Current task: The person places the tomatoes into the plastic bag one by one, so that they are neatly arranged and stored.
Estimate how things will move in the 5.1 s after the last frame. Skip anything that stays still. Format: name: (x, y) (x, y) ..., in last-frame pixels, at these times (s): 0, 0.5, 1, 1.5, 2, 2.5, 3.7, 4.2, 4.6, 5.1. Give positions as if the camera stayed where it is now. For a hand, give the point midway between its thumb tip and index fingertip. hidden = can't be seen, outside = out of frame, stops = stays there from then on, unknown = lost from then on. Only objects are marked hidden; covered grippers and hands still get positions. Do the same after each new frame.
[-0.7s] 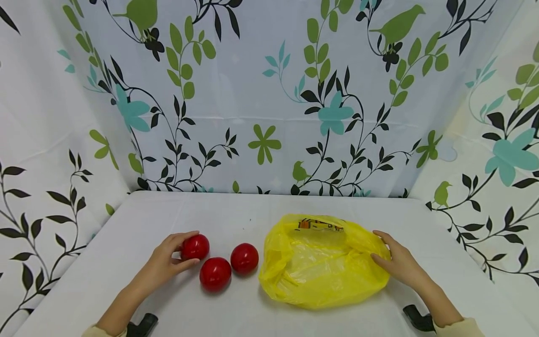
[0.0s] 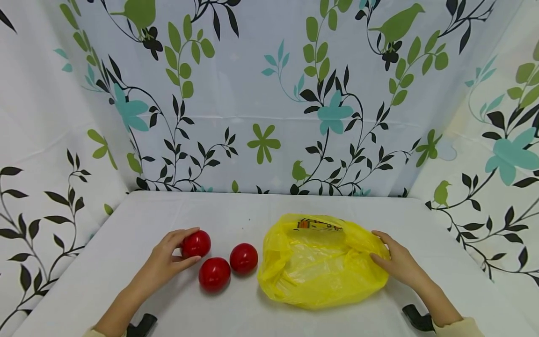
red tomato: (196, 245) (199, 243) (209, 243) (222, 245) (238, 248) (253, 254) (281, 259) (290, 262) (292, 264) (293, 269)
left hand: (195, 245) (200, 243) (209, 244) (222, 246) (238, 251) (254, 256) (281, 262) (290, 264) (293, 266) (296, 270)

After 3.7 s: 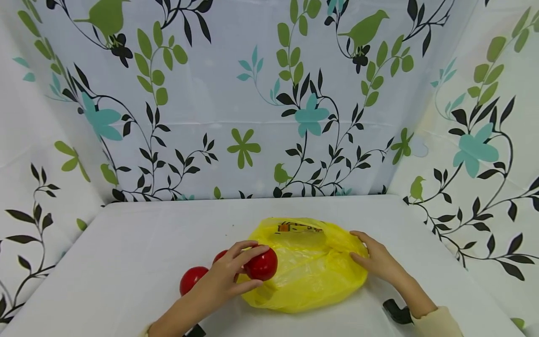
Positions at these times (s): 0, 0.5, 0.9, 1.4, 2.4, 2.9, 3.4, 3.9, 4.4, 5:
red tomato: (261, 263) (270, 265) (273, 267) (274, 273) (275, 281) stops
left hand: (261, 265) (271, 268) (274, 269) (278, 273) (278, 284) (277, 284) (276, 281) (268, 278) (252, 276) (219, 272)

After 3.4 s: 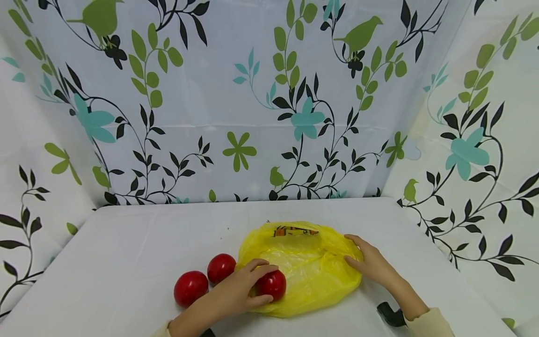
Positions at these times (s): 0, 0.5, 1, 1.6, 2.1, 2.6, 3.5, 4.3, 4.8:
red tomato: (191, 288) (191, 288) (191, 288) (191, 288) (191, 288) (192, 288) (189, 285) (192, 277) (202, 269)
left hand: (272, 284) (264, 282) (248, 280) (214, 276) (202, 281) (200, 287) (196, 283) (199, 274) (209, 268)

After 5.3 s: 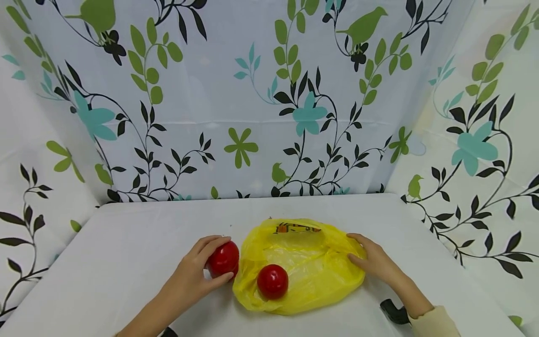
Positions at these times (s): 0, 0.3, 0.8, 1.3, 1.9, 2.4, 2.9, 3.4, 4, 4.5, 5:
red tomato: (222, 258) (240, 255) (262, 254) (279, 254) (295, 258) (300, 264) (299, 270) stops
left hand: (228, 257) (246, 255) (267, 255) (285, 254) (299, 257) (305, 265) (305, 271) (305, 271) (301, 267) (294, 271) (267, 265)

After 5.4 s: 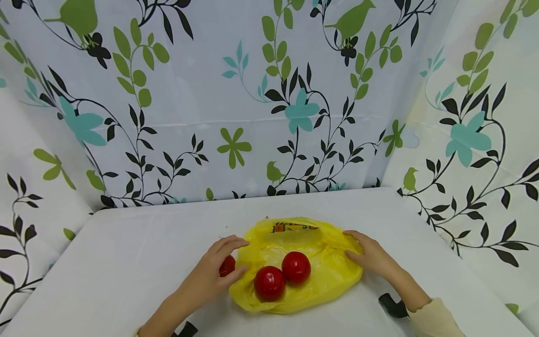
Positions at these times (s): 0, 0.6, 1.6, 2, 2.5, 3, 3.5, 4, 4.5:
red tomato: (221, 269) (221, 269) (220, 268) (220, 268) (215, 262) (218, 255) (236, 245) (255, 243) (265, 243)
left hand: (244, 256) (231, 255) (227, 267) (226, 268) (220, 260) (222, 254) (239, 245) (258, 242) (268, 243)

